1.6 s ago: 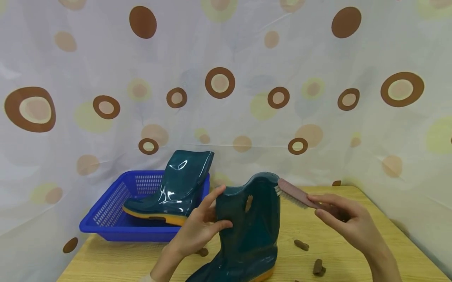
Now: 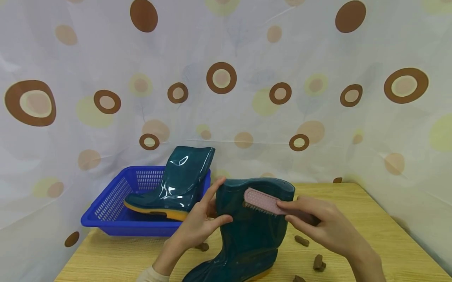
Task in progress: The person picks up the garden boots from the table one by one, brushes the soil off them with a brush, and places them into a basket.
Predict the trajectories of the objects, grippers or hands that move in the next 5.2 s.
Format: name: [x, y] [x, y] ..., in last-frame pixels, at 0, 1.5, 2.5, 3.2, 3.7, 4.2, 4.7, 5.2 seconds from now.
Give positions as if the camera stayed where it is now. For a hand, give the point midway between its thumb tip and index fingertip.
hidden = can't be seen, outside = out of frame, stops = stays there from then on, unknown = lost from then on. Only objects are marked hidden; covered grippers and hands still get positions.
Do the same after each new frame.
pink scrubbing brush: [281, 208] [279, 209] [281, 211] [283, 208] [284, 212] [283, 207] [282, 209] [287, 214]

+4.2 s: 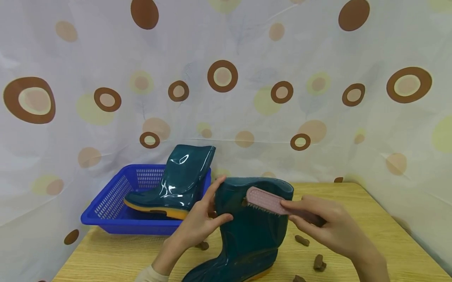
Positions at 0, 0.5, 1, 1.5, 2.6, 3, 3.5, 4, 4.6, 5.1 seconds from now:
pink scrubbing brush: [284, 207] [282, 209] [288, 214] [278, 209] [276, 220] [275, 210] [276, 223] [280, 199] [288, 198] hidden
right hand: [291, 209] [287, 212] [294, 215] [283, 213] [279, 220] [280, 214] [279, 222] [283, 203] [295, 204] unknown

